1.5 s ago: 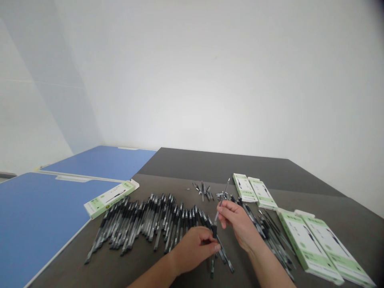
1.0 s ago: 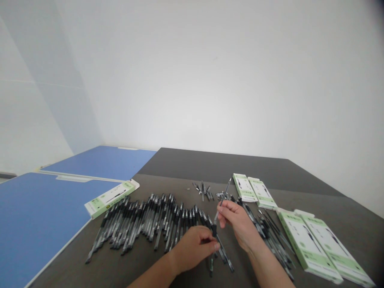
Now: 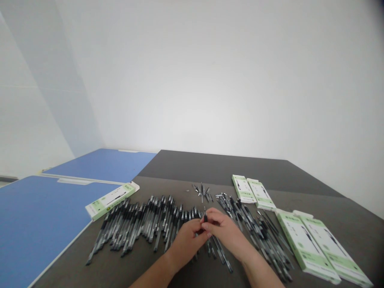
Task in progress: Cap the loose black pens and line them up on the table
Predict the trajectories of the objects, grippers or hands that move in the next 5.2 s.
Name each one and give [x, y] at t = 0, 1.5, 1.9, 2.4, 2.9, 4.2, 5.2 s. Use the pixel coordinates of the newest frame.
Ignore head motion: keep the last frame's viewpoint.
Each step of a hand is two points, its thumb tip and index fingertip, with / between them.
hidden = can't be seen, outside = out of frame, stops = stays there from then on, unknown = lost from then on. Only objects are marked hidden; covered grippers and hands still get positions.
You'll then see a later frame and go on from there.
black pen with clear barrel: [201, 234] [226, 209] [221, 214] [211, 220] [211, 222] [207, 234] [227, 208]
left hand: [211, 232]/[213, 236] [202, 191]/[203, 193] [196, 205]/[196, 202] [195, 213]/[195, 210] [198, 215]/[198, 214] [196, 212]/[200, 215] [196, 207]/[197, 203]
right hand: [204, 224]/[204, 228] [226, 198]/[220, 200] [213, 210]/[209, 207] [207, 219]/[201, 216] [206, 220]/[201, 216] [201, 222]/[195, 229] [218, 203]/[217, 202]

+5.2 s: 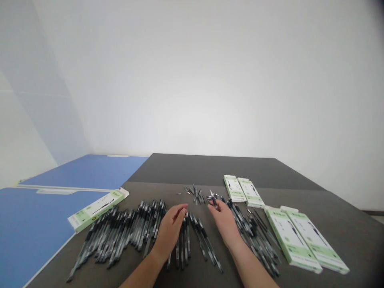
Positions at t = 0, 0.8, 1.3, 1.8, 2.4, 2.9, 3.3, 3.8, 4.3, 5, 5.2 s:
black pen with clear barrel: [218, 209] [208, 214] [200, 219] [202, 225] [199, 227] [219, 229] [210, 242] [208, 240] hidden hidden hidden
thin ink refill: hidden hidden hidden hidden hidden hidden hidden hidden [197, 228] [187, 223] [187, 224]
clear pen cap with black clip: hidden hidden [187, 213] [178, 209] [185, 216] hidden hidden hidden hidden hidden hidden
left hand: [186, 210]/[188, 206] [181, 212]/[186, 211] [187, 214]/[190, 213] [176, 207]/[179, 207] [186, 213]/[188, 214] [181, 211]/[185, 209] [181, 210]/[185, 210] [181, 211]/[185, 210] [191, 218]/[196, 219] [186, 213]/[190, 216] [186, 213]/[190, 216]
right hand: [209, 205]/[208, 204] [202, 199]/[204, 199] [191, 214]/[193, 222] [195, 220]/[191, 224] [190, 222]/[184, 227] [220, 235]/[217, 223] [212, 238]/[205, 228] [226, 218]/[225, 221] [209, 237]/[205, 243] [241, 225]/[244, 231] [243, 229]/[242, 234]

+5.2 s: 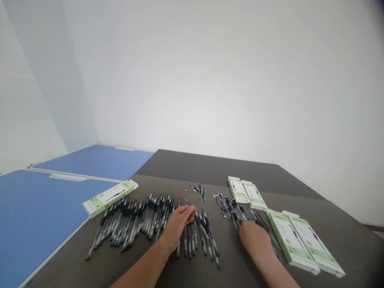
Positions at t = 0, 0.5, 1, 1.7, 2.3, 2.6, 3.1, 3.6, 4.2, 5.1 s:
black pen with clear barrel: hidden [239, 230] [214, 221] [213, 227] [222, 208] [223, 208] [218, 208] [215, 227] [214, 219] [213, 222]
thin ink refill: [196, 218] [196, 217] [182, 203] [183, 203] hidden hidden hidden hidden hidden hidden
small silver pen tip: hidden hidden hidden hidden hidden hidden [203, 192] [194, 198] [200, 204] [200, 205]
left hand: [195, 208]/[198, 211] [194, 207]/[197, 210] [177, 197]/[179, 198] [178, 198]/[180, 199] [196, 200]/[198, 199] [203, 195]/[202, 196] [203, 193]/[204, 190] [191, 199]/[192, 198] [199, 204]/[200, 203] [201, 206]/[206, 207]
right hand: [246, 228]/[244, 233] [240, 230]/[239, 236] [216, 221]/[209, 220] [214, 228]/[208, 230] [221, 211]/[217, 205] [222, 211]/[218, 206] [219, 214]/[215, 211] [212, 226]/[208, 229] [212, 220]/[205, 216] [214, 216]/[207, 223]

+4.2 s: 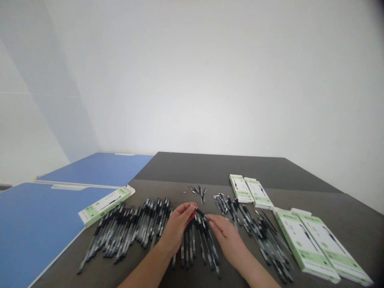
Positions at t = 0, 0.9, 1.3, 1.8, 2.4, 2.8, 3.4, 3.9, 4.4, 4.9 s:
black pen with clear barrel: [212, 223] [210, 227] [210, 229] [212, 228] [230, 214] [229, 214] [220, 219] [215, 224] stops
clear pen cap with black clip: hidden hidden hidden hidden hidden [211, 198] [192, 202] [196, 205] [199, 206] [203, 209]
left hand: [195, 208]/[197, 206] [197, 210]/[202, 210] [198, 210]/[202, 211] [200, 211]/[204, 214] [208, 198]/[206, 198] [211, 200]/[211, 202] [193, 204]/[195, 204] [197, 209]/[199, 207] [202, 210]/[205, 208] [204, 209]/[206, 216]
right hand: [210, 224]/[203, 220] [211, 221]/[204, 228] [209, 222]/[203, 222] [208, 224]/[205, 230] [227, 205]/[227, 215] [227, 205]/[227, 215] [214, 216]/[211, 217] [210, 223]/[205, 227] [209, 223]/[203, 222] [211, 223]/[204, 222]

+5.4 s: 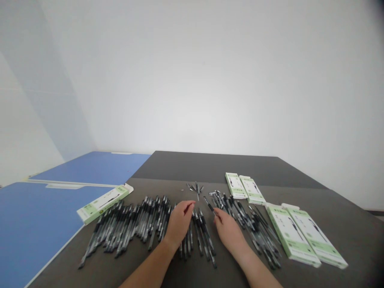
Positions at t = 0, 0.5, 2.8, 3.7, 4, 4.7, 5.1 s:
black pen with clear barrel: [215, 214] [212, 237] hidden hidden hidden hidden hidden
black pen with clear barrel: hidden hidden [200, 217] [199, 215] [202, 216] [206, 223] [206, 223]
thin ink refill: hidden hidden hidden [204, 212] [195, 201] [175, 196] [175, 196]
left hand: [194, 206]/[197, 203] [193, 206]/[197, 204] [200, 207]/[204, 209] [198, 207]/[203, 207] [197, 205]/[202, 203] [174, 195]/[172, 190] [176, 195]/[174, 191]
right hand: [217, 217]/[213, 210] [223, 230]/[218, 228] [233, 219]/[232, 221] [208, 213]/[204, 218] [203, 222]/[196, 213] [204, 227]/[197, 223] [204, 225]/[197, 223]

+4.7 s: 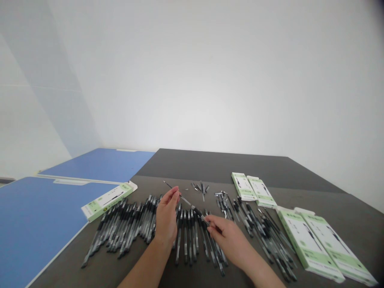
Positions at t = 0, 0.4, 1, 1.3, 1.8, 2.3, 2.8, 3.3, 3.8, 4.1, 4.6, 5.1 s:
black pen with clear barrel: [212, 226] [213, 226] [225, 202] [243, 197] [243, 197] [236, 200] [211, 218] [209, 218] [207, 225] [209, 224] [209, 230] [209, 227]
small silver pen tip: hidden hidden hidden hidden hidden [222, 208] [185, 203] [191, 208] stops
left hand: [179, 194]/[177, 189] [181, 195]/[179, 190] [197, 205]/[199, 199] [202, 207]/[204, 203] [227, 216]/[225, 215] [221, 209]/[221, 210] [185, 205]/[185, 201] [193, 211]/[193, 208] [192, 212]/[194, 210] stops
right hand: [211, 230]/[203, 225] [211, 228]/[203, 225] [222, 208]/[220, 204] [240, 199]/[238, 195] [241, 198]/[238, 194] [234, 200]/[231, 198] [212, 221]/[205, 219] [212, 221]/[204, 217] [206, 226]/[201, 228] [204, 228]/[202, 226] [207, 219]/[199, 229] [205, 223]/[201, 222]

